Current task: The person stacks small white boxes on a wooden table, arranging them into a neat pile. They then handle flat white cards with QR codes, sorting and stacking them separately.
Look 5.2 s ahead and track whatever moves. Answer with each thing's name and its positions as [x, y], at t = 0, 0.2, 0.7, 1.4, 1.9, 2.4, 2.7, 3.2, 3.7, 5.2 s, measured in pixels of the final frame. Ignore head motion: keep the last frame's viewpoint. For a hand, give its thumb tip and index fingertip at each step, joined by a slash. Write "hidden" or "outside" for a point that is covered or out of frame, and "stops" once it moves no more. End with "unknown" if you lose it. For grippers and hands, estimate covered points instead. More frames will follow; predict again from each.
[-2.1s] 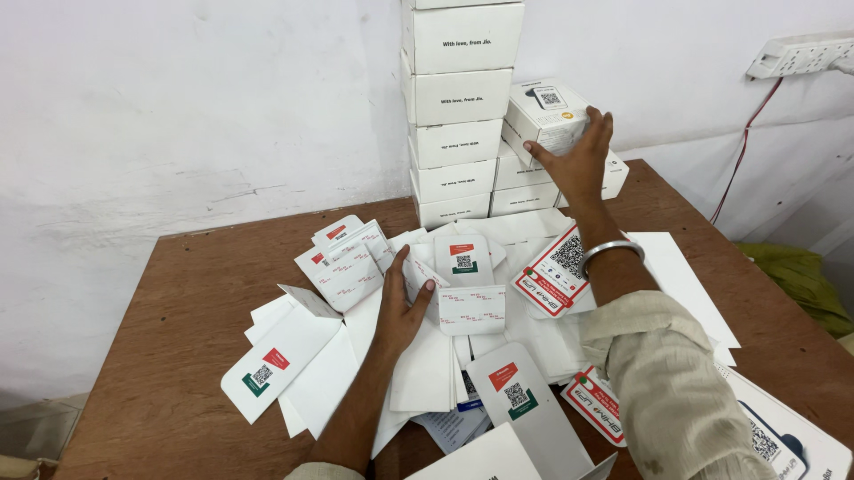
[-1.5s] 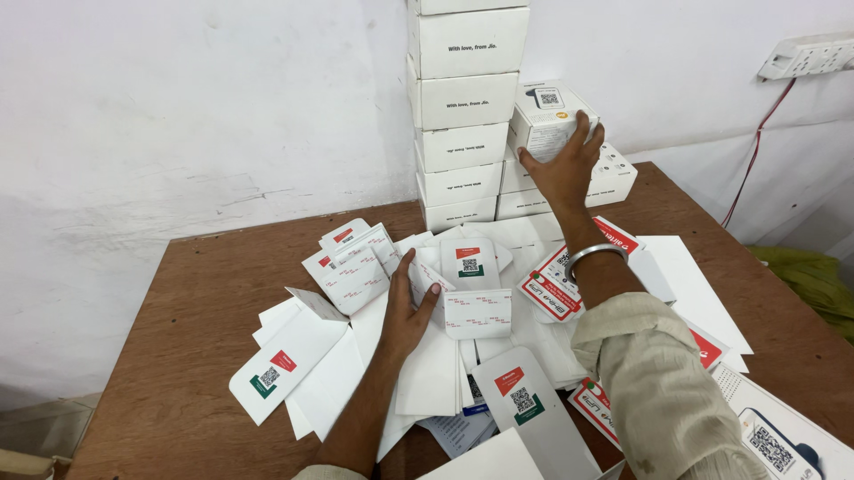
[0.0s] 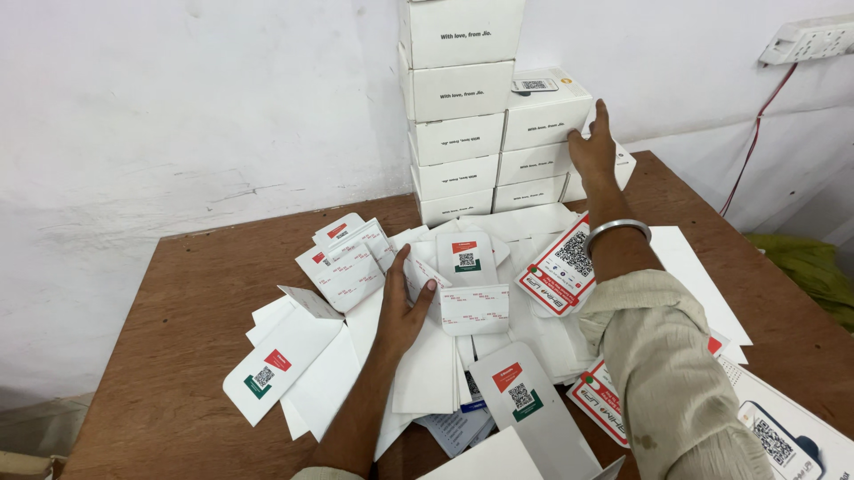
white Jio speaker box: [619, 165] [619, 165] [619, 165] [601, 148] [630, 140] [694, 45] [612, 24] [577, 63] [555, 63] [529, 89]
white Jio speaker box: [491, 461] [491, 461] [491, 461] [491, 461] [491, 461] [491, 461] [491, 461] [491, 461] [491, 461] outside
right hand: [573, 135]/[604, 105] [573, 165]/[628, 126] [562, 186]/[621, 142] [573, 172]/[635, 130] [651, 131]/[692, 146] [751, 89]/[667, 88] [682, 58]/[614, 49] [628, 75]/[610, 88] [613, 45]/[606, 55] outside/[395, 476]

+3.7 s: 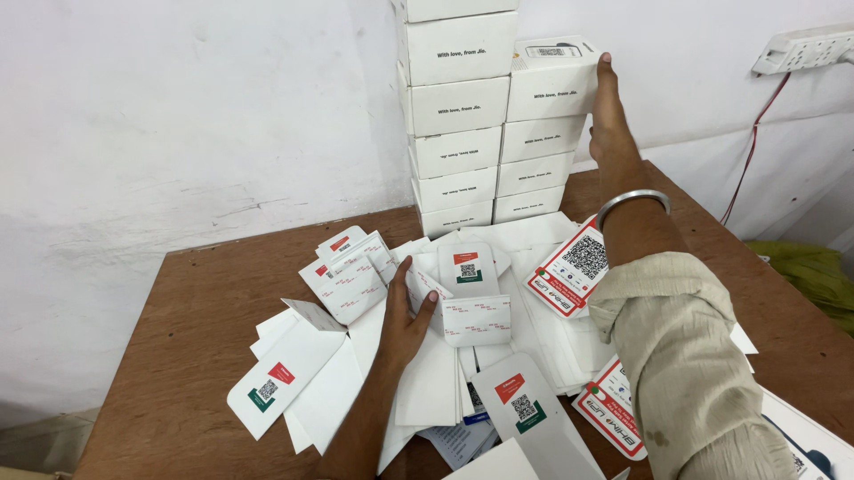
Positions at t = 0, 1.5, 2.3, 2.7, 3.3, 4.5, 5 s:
white Jio speaker box: [551, 80] [524, 108] stops
white Jio speaker box: [496, 465] outside [594, 47] [569, 40] [563, 29] [557, 53] [557, 53]
white Jio speaker box: [459, 8] [459, 8] [459, 8] [459, 8] [459, 8] hidden [509, 7]
right hand: [608, 60]/[603, 69] outside [603, 87]/[600, 26] [569, 84]/[578, 15] [534, 36]/outside unknown

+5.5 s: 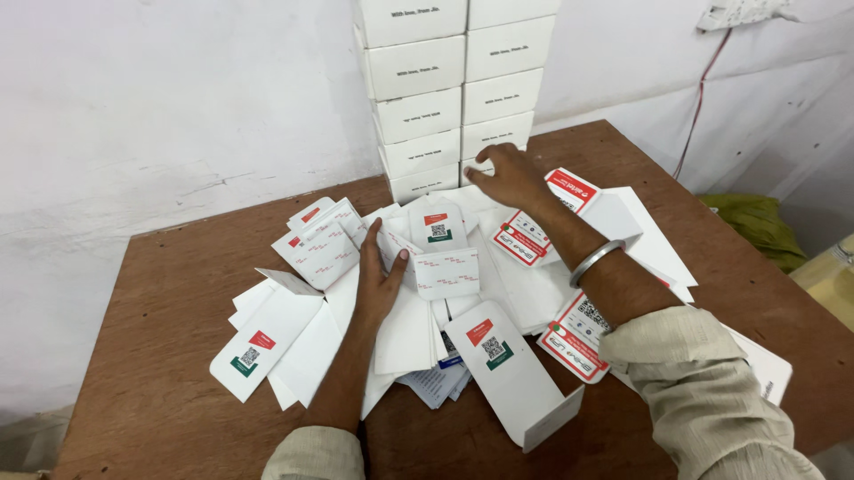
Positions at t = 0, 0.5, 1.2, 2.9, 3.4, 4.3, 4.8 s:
white Jio speaker box: [754, 367] [754, 367] [698, 385] hidden hidden hidden hidden
right hand: [467, 172]/[482, 160] [553, 312]/[543, 267] [697, 444]/[714, 346] unknown

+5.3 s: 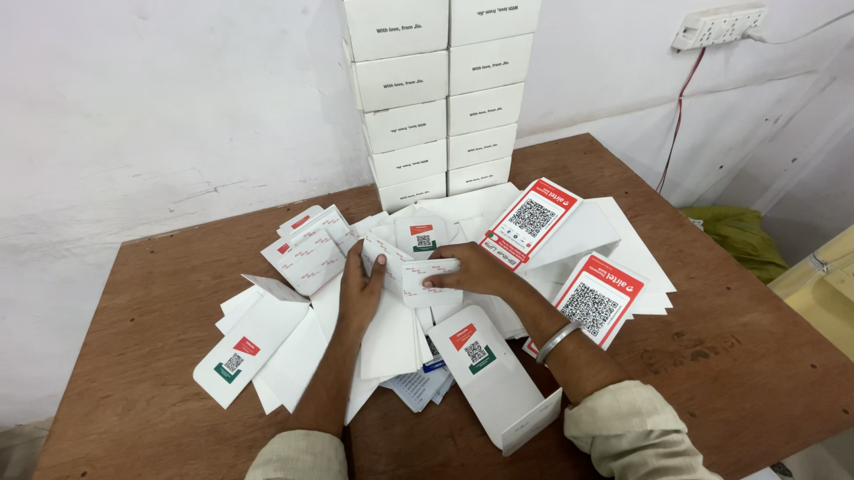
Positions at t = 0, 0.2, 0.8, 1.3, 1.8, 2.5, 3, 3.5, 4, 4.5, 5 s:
Airtel QR card stand: [383, 260] [384, 259] [394, 262] [401, 254] [402, 251] [331, 202] [451, 287] [515, 349] [519, 328] [358, 214] [444, 253]
Airtel QR card stand: [427, 253] [429, 252] [438, 247] [454, 247] [457, 248] [472, 234] [439, 237] [446, 243] [448, 237] [477, 216] [429, 190]
left hand: [381, 257]/[370, 241] [381, 257]/[370, 241] [414, 284]/[396, 250] [377, 288]/[384, 275] [397, 300]/[373, 288] [318, 255]/[329, 238] [421, 274]/[425, 251] [467, 373]/[474, 305] [486, 341]/[485, 320] [355, 237]/[366, 228] [406, 256]/[427, 254]
right hand: [428, 286]/[429, 268] [428, 275]/[429, 266] [456, 242]/[453, 253] [501, 220]/[488, 231] [506, 229]/[494, 228] [519, 228]/[513, 247] [500, 231]/[498, 248] [506, 234]/[500, 249] [506, 235]/[497, 243] [511, 229]/[507, 242] [496, 232]/[493, 246]

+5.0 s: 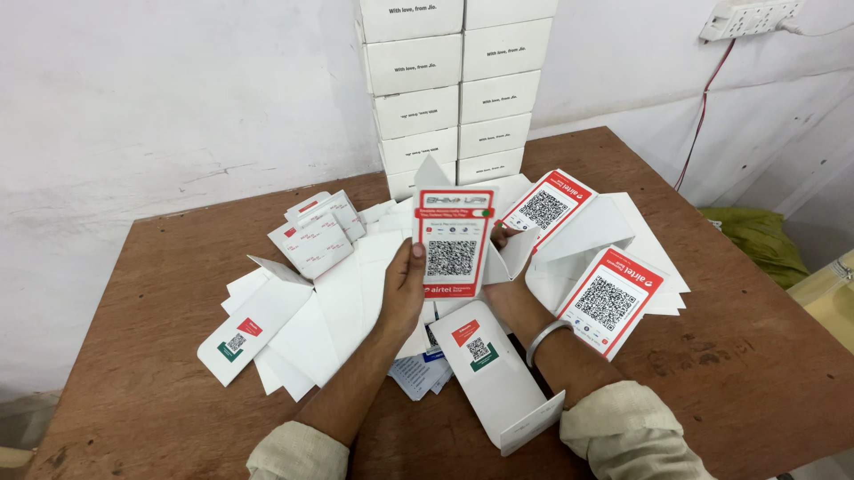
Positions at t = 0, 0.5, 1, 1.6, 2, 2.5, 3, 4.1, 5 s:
Airtel QR card stand: [451, 243] [388, 216] [370, 216] [418, 197] [416, 234] [408, 229] [462, 184] [584, 111] [555, 116]
Airtel QR card stand: [438, 179] [468, 224] [453, 267] [439, 250] [419, 241] [408, 229] [462, 184] [584, 111] [555, 116]
left hand: [412, 244]/[433, 243] [361, 233]/[378, 215] [356, 235]/[373, 218] [430, 248]/[424, 235] [415, 243]/[418, 236] [417, 244]/[417, 242] [425, 256]/[410, 237] [458, 282]/[451, 266] [460, 283]/[453, 266]
right hand: [504, 224]/[501, 238] [478, 228]/[470, 227] [485, 240]/[467, 240] [479, 229]/[455, 226] [446, 244]/[442, 230] [431, 263]/[436, 239] [475, 217]/[485, 191] [592, 135]/[595, 122] [550, 157]/[579, 126]

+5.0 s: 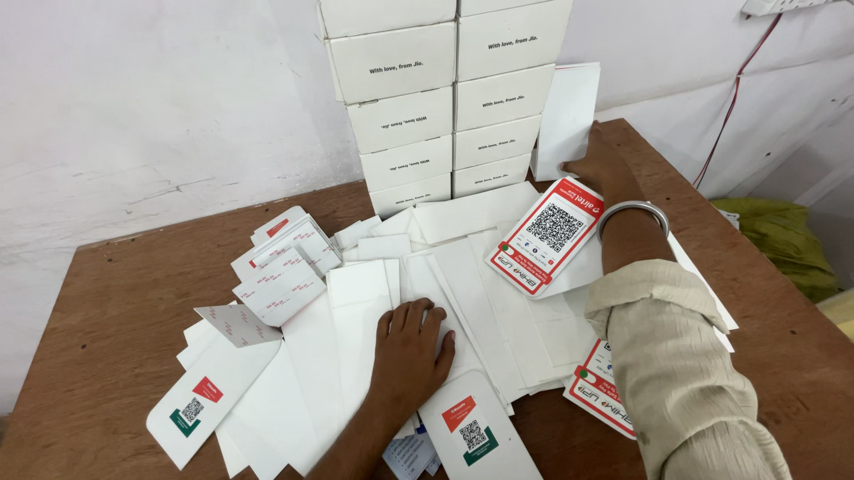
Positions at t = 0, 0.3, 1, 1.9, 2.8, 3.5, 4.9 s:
Airtel QR card stand: [566, 120] [565, 119] [554, 123] [547, 134] stops
Airtel QR card stand: [566, 120] [565, 119] [554, 123] [547, 134] stops
white QR card stand: [479, 437] [479, 437] [479, 437] [479, 437] [496, 476] [425, 373] [414, 311]
Airtel QR card stand: [548, 235] [548, 235] [548, 235] [540, 230] [557, 229] [427, 312] [415, 311]
left hand: [449, 337]/[441, 315] [450, 336]/[442, 314] [451, 335]/[442, 313] [447, 336]/[437, 317] [470, 450]/[456, 399] [355, 316]/[374, 328] [393, 304]/[407, 293]
right hand: [559, 169]/[594, 130] [546, 169]/[604, 118] [563, 155]/[572, 150] [562, 267]/[512, 216] [553, 238]/[535, 221] [442, 358]/[460, 345] [428, 364]/[431, 326]

